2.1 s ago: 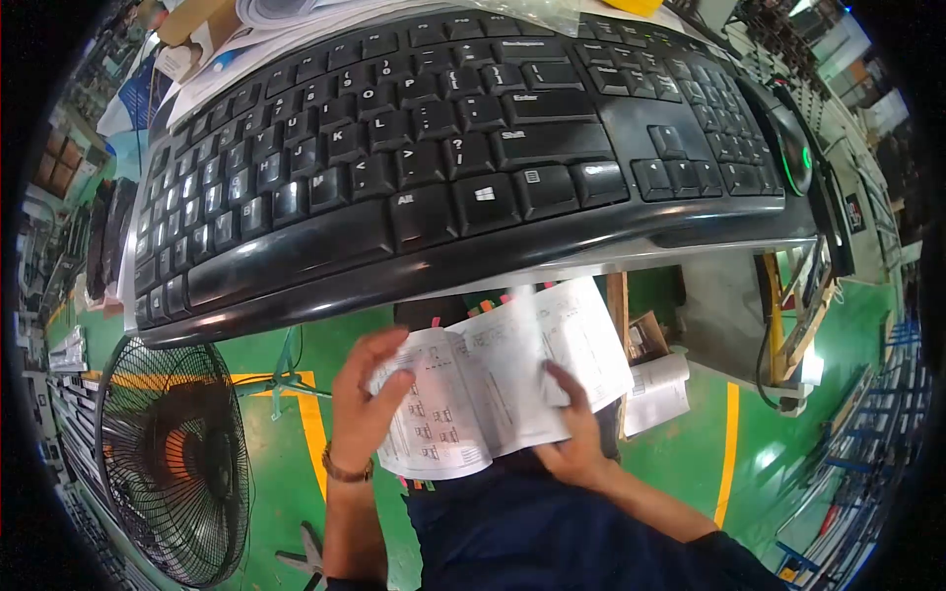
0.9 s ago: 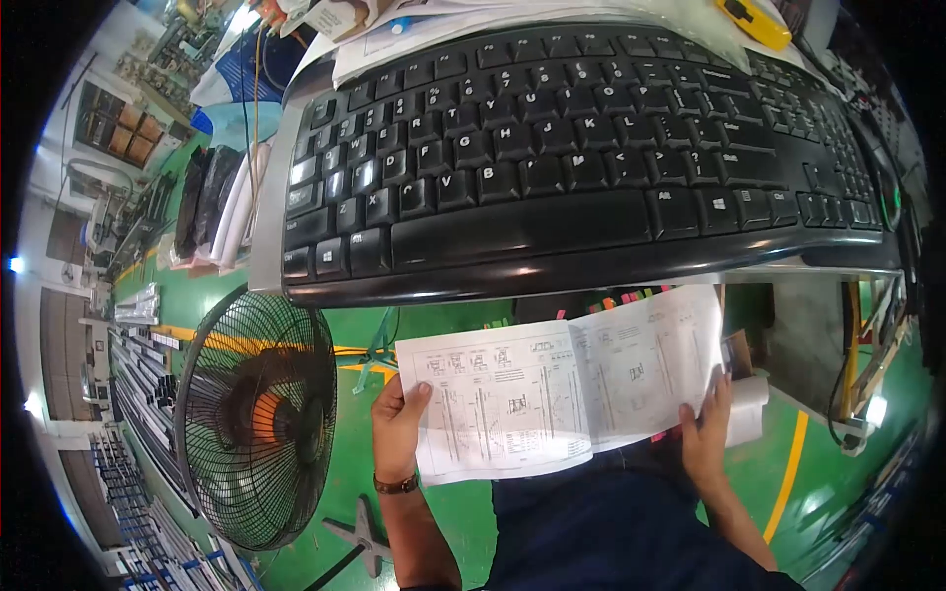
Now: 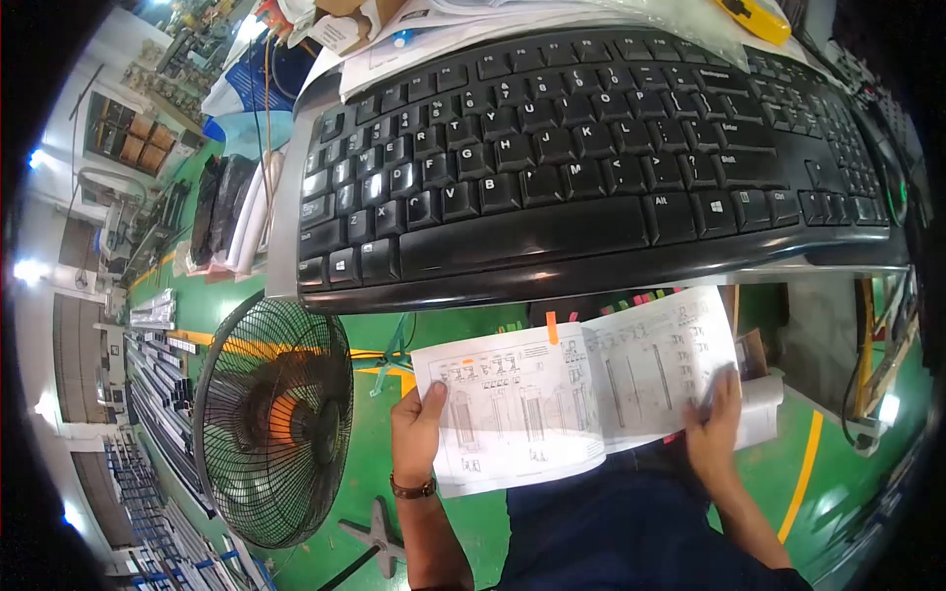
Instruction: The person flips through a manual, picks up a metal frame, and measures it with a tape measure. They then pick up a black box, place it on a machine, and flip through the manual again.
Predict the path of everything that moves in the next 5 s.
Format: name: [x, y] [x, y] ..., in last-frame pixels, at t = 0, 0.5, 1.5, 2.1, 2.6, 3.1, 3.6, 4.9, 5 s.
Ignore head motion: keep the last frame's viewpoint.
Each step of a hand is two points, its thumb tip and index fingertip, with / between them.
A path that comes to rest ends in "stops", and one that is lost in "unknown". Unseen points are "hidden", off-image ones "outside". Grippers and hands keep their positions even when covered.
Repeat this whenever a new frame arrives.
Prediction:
white manual with colored tabs: [591, 389] [591, 388] [592, 387] [595, 389] [595, 387] [596, 387] [612, 384] [593, 389] [597, 388]
left hand: [438, 386]/[449, 381] [432, 381]/[449, 378] [442, 389]/[447, 378] [445, 392]/[419, 351] [452, 402]/[427, 353] [446, 395]/[424, 349] [461, 401]/[465, 384] [433, 385]/[437, 383] [430, 385]/[436, 383]
right hand: [687, 409]/[720, 371] [641, 434]/[642, 411] [674, 409]/[702, 367] [639, 428]/[651, 381] [563, 481]/[547, 431] [688, 422]/[728, 381] [567, 478]/[528, 445] [646, 424]/[664, 375] [600, 446]/[584, 399]

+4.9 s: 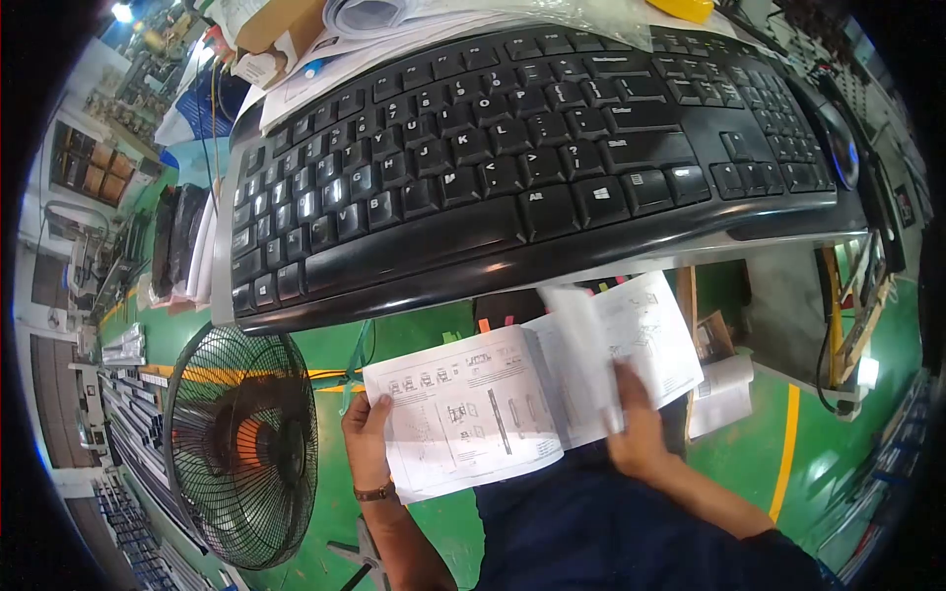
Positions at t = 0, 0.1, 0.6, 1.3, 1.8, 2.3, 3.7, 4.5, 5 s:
left hand: [386, 397]/[390, 394] [383, 397]/[389, 395] [409, 420]/[404, 393] [378, 391]/[396, 393] [377, 388]/[398, 391] [375, 392]/[392, 394] [385, 396]/[390, 385] [374, 391]/[388, 390] [398, 402]/[404, 392]
right hand: [602, 417]/[614, 367] [556, 443]/[532, 398] [482, 482]/[433, 462] [638, 400]/[674, 354] [639, 405]/[670, 356] [677, 347]/[684, 321] [634, 389]/[666, 344] [589, 427]/[590, 371] [482, 497]/[444, 470]

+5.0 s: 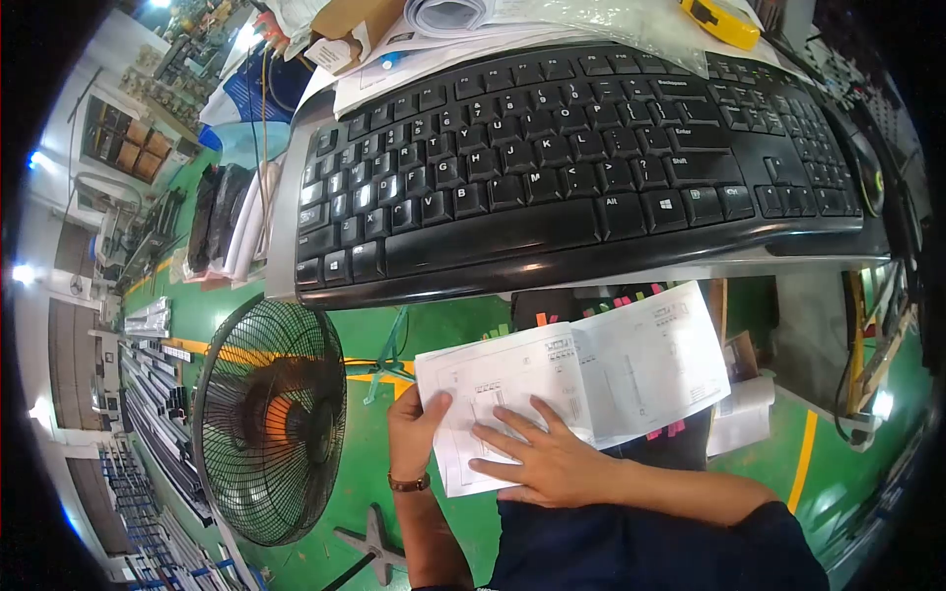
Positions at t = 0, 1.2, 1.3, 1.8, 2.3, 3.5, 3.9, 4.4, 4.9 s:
white manual with colored tabs: [581, 386] [600, 380] [596, 381] [593, 381] [589, 383] [577, 388] [578, 388] [583, 390] [590, 395]
left hand: [437, 391]/[443, 383] [438, 393]/[437, 384] [433, 397]/[440, 395] [457, 406]/[453, 392] [459, 392]/[457, 402] [431, 392]/[430, 374] stops
right hand: [511, 490]/[477, 461] [528, 465]/[514, 417] [525, 469]/[500, 429] [525, 480]/[493, 463] [522, 472]/[514, 425] [567, 420]/[565, 375] [672, 358]/[684, 324] [699, 329]/[715, 309] [707, 332]/[724, 315]

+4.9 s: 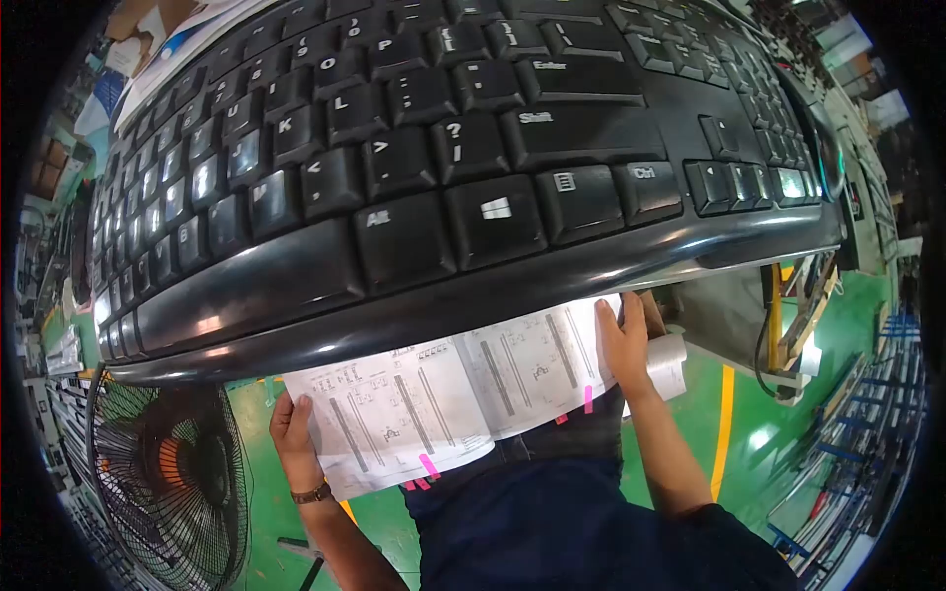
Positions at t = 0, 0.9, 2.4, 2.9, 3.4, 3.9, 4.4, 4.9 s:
white manual with colored tabs: [473, 389] [487, 418] [490, 423] [488, 421] [489, 421] [488, 420] stops
left hand: [304, 399]/[307, 385] [326, 384]/[329, 370] stops
right hand: [602, 305]/[622, 285] [612, 324]/[621, 308] [612, 323]/[624, 307] stops

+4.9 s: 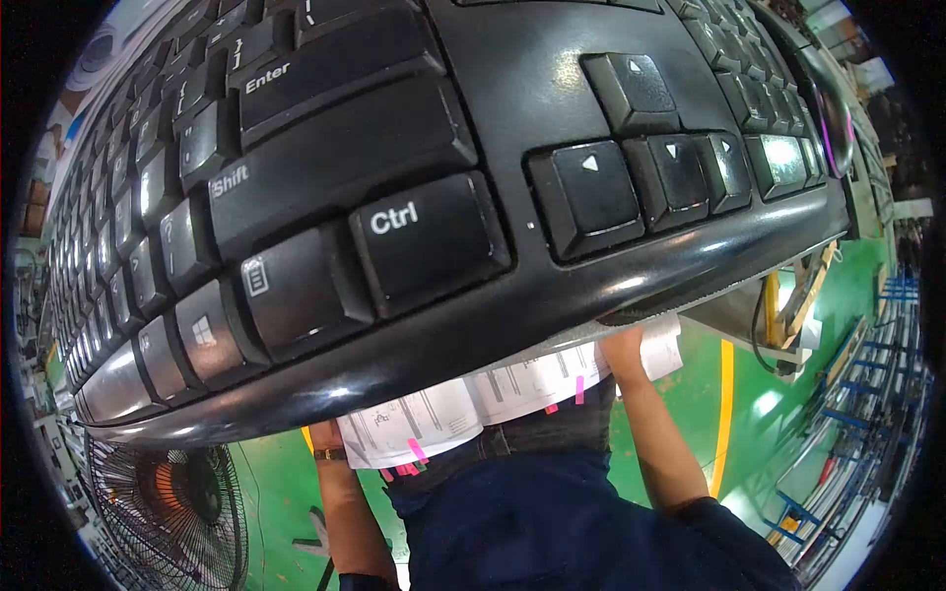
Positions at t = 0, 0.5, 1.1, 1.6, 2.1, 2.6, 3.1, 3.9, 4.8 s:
white manual with colored tabs: [473, 400] [473, 402] [472, 400] [468, 390] [466, 374] [466, 366] [483, 352] [497, 366] [474, 369]
right hand: [597, 300]/[614, 281] [599, 299]/[615, 281] [591, 300]/[613, 281] [601, 290]/[608, 286] [613, 306]/[612, 299] [601, 311]/[597, 311] [601, 315]/[603, 312] [629, 308]/[625, 305] [498, 388]/[492, 345]

